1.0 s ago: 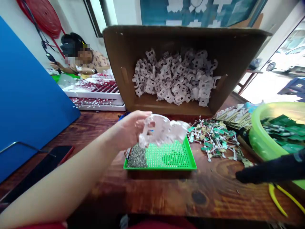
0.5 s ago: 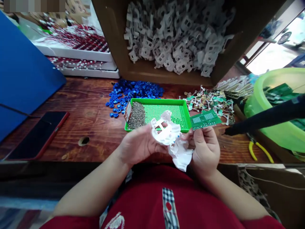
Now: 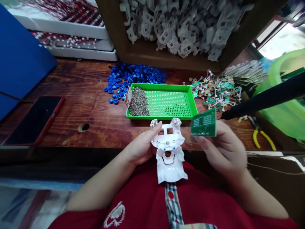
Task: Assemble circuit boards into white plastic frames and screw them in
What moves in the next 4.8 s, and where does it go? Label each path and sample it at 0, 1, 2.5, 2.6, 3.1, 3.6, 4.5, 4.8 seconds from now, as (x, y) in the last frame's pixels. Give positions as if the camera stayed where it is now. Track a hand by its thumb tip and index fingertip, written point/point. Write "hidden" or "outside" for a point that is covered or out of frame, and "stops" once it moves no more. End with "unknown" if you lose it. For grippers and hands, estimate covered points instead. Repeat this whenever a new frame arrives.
white plastic frame: (169, 150) (169, 148) (151, 140) (148, 141) (146, 137) (146, 137) (157, 128) (160, 128)
rectangular green circuit board: (204, 123) (170, 133) (152, 125) (148, 126) (145, 122) (144, 123) (153, 115) (159, 118)
blue plastic button: hidden hidden hidden hidden hidden (162, 75) (156, 134) (160, 133)
left hand: (163, 123)/(176, 132) (176, 141)/(175, 132) (151, 138)/(152, 126) (146, 140)/(149, 128) (145, 135)/(144, 120) (151, 156)/(145, 126) (163, 137)/(159, 122) (167, 136)/(164, 124)
right hand: (197, 141)/(197, 136) (179, 142)/(177, 139) (168, 78)/(167, 79) (163, 79)/(165, 79) (162, 85)/(164, 84) (164, 78)/(165, 78) (181, 126)/(179, 121) (205, 91)/(201, 91)

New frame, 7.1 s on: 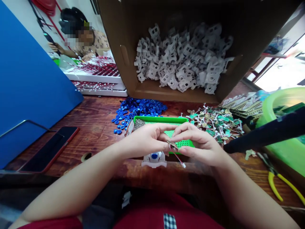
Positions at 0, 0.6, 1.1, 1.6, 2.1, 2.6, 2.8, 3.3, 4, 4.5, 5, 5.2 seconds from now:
small circuit board with wire: (172, 144) (182, 140) (177, 130) (183, 119) (192, 122) (184, 187) (185, 184) (179, 175) (168, 182) (167, 180) (167, 182) (187, 176)
dark blue plastic holder: hidden hidden hidden hidden (173, 210) (173, 196) (174, 196) (172, 192) (165, 185) (167, 187) (168, 189) (188, 185)
left hand: (174, 150)/(183, 129) (158, 132)/(164, 120) (139, 112)/(134, 114) (137, 107)/(133, 108) (169, 214)/(165, 207) (173, 207)/(168, 201) (174, 207)/(165, 201) (171, 203)/(166, 196) (168, 193)/(168, 184) (166, 183)/(164, 177) (167, 188)/(164, 180) (153, 187)/(156, 182)
right hand: (180, 154)/(173, 144) (181, 147)/(177, 141) (179, 137)/(177, 129) (184, 127)/(185, 118) (192, 134)/(194, 123) (194, 196)/(187, 189) (192, 193)/(187, 186) (185, 186)/(182, 178) (179, 193)/(168, 182) (169, 200)/(168, 175) (171, 201)/(168, 178) (187, 191)/(187, 169)

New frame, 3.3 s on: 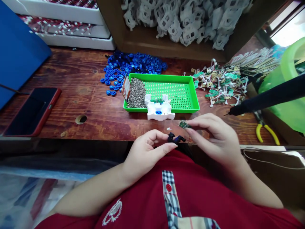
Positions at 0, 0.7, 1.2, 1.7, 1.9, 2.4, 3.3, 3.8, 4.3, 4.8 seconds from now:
white plastic frame: (159, 108) (159, 108) (159, 108) (159, 108) (159, 108) (155, 111) (153, 116) (152, 119) (163, 122) (164, 122)
rectangular green circuit board: (157, 101) (157, 101) (157, 101) (157, 101) (157, 101) (154, 100) (156, 103) (151, 104) (164, 108) (165, 106)
small circuit board with wire: (184, 125) (172, 132) (170, 131) (170, 133) (194, 123) (169, 86) (155, 127) (153, 127) (163, 131) (164, 130)
dark blue plastic holder: (176, 139) (169, 135) (171, 137) (171, 138) (195, 130) (168, 92) (158, 131) (156, 131) (164, 135) (165, 135)
left hand: (177, 146)/(170, 143) (172, 140)/(172, 134) (170, 133)/(167, 130) (171, 137)/(167, 132) (159, 135)/(159, 134) (163, 125)/(166, 115) (162, 132)/(159, 111) (157, 129)/(155, 112) (165, 136)/(165, 119) (166, 134)/(167, 121)
right hand: (190, 133)/(187, 126) (183, 139)/(173, 131) (172, 146)/(171, 127) (174, 147)/(172, 130) (192, 137)/(197, 115) (172, 103)/(170, 80) (167, 139)/(159, 124) (170, 139)/(163, 122) (169, 136)/(165, 124) (170, 134)/(166, 122)

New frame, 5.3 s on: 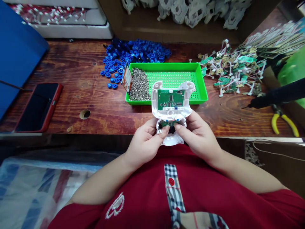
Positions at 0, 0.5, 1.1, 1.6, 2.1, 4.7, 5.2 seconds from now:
white plastic frame: (171, 114) (169, 113) (169, 115) (161, 128) (163, 128) (167, 129) (166, 126)
rectangular green circuit board: (171, 99) (169, 98) (170, 100) (162, 112) (162, 115) stops
small circuit board with wire: (170, 123) (168, 122) (168, 124) (161, 133) (163, 133) (167, 134) (165, 132)
dark blue plastic holder: (171, 128) (170, 127) (169, 128) (164, 139) (168, 138) (172, 136) (170, 136)
black electric screwdriver: (280, 96) (280, 96) (280, 96) (280, 96) (274, 53) (215, 116) (199, 34)
left hand: (171, 128)/(173, 118) (169, 126)/(170, 115) (170, 128)/(170, 116) (167, 136)/(167, 126) (172, 136)/(175, 134) (176, 135)/(178, 125) (175, 133)/(177, 127)
right hand: (176, 127)/(172, 115) (179, 131)/(172, 121) (173, 133)/(171, 117) unknown

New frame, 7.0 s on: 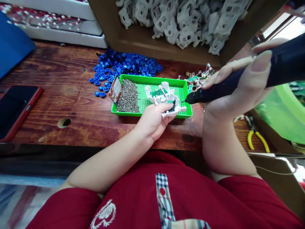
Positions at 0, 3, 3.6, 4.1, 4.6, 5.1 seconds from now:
white plastic frame: (166, 102) (150, 141) stops
rectangular green circuit board: (159, 95) (147, 129) stops
dark blue plastic holder: (173, 106) (152, 151) (155, 150) stops
black electric screwdriver: (250, 78) hidden (192, 51) (202, 51) (190, 86) (192, 88)
left hand: (175, 105)/(176, 100) (161, 153)/(161, 138) (159, 150)/(161, 135) (160, 150)/(161, 137) (160, 150)/(161, 139) (159, 150)/(160, 142)

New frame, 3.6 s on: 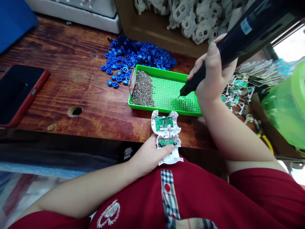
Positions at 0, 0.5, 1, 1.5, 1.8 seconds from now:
black electric screwdriver: (236, 45) (251, 46) (260, 80) (259, 82) (261, 83)
left hand: (178, 146)/(175, 131) (178, 146)/(175, 133) (179, 146)/(176, 136) (178, 146)/(176, 138) (178, 146)/(175, 134)
right hand: (214, 48)/(212, 48) (235, 39)/(236, 40) (233, 80)/(230, 75) (220, 89)/(221, 84) (232, 88)/(230, 80)

